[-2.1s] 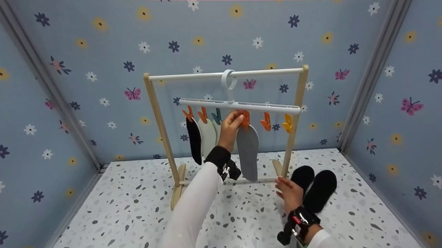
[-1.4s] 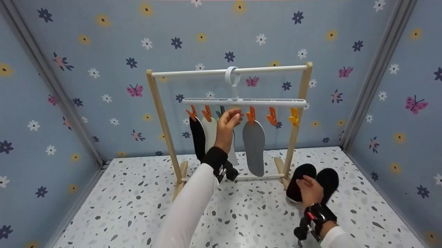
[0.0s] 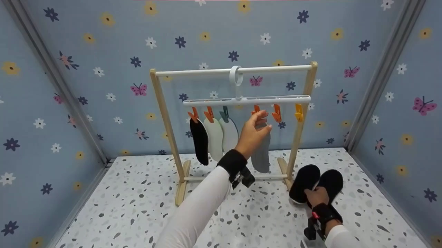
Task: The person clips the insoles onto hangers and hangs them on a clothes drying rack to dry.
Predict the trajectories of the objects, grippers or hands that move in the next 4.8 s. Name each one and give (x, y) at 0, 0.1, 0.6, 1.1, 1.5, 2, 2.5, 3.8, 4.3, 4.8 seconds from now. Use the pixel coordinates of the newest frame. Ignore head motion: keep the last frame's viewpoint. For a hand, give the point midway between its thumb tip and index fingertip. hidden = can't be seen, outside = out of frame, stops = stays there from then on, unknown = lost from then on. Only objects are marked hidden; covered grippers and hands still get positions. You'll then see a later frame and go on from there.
black insole: (304, 183) (304, 183) (303, 183) (303, 183) (304, 184) (302, 181) (303, 177) (289, 173) (286, 172) (282, 170)
left hand: (264, 115) (265, 115) (268, 112) (271, 109) (271, 105) (274, 104) (273, 106) (275, 109) stops
right hand: (303, 189) (303, 188) (301, 188) (306, 186) (307, 188) (299, 187) (298, 184) (288, 183) (287, 181) (285, 178)

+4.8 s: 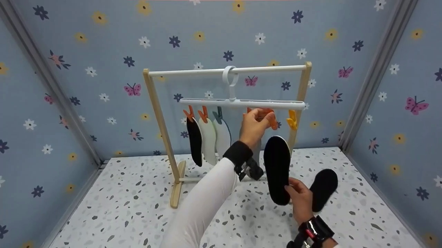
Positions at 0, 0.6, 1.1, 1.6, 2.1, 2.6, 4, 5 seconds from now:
black insole: (277, 170) (278, 166) (277, 163) (276, 160) (274, 159) (274, 160) (261, 157) (261, 137)
left hand: (268, 110) (267, 110) (267, 111) (266, 111) (265, 112) (263, 114) (257, 117) (253, 118)
right hand: (280, 178) (280, 174) (280, 171) (280, 168) (278, 168) (279, 167) (285, 175) (296, 181)

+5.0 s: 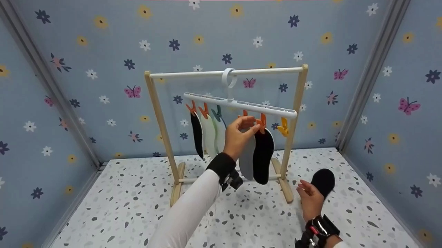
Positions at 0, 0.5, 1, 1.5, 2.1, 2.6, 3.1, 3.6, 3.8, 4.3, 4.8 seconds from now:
black insole: (322, 185) (317, 189) (317, 190) (314, 189) (314, 188) (316, 185) (318, 181) (297, 173) (294, 173) (287, 173) (290, 170)
left hand: (252, 119) (256, 123) (268, 124) (272, 124) (282, 115) (280, 115) (278, 115) (281, 116) (281, 115) (281, 118) (279, 118)
right hand: (294, 180) (309, 186) (318, 191) (311, 196) (313, 197) unknown

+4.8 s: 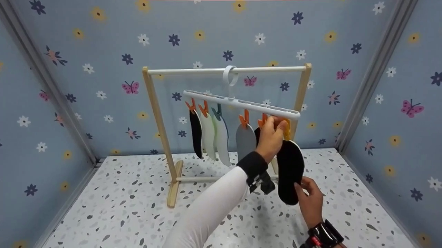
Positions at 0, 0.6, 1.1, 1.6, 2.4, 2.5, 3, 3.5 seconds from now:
black insole: (290, 172) (289, 168) (288, 168) (288, 167) (290, 162) (290, 161) (288, 159) (284, 156)
left hand: (280, 118) (279, 119) (278, 121) (277, 121) (255, 144) (250, 151) (234, 176) (223, 187)
right hand: (290, 176) (289, 173) (288, 172) (289, 170) (290, 166) (291, 165) (289, 163) (284, 161)

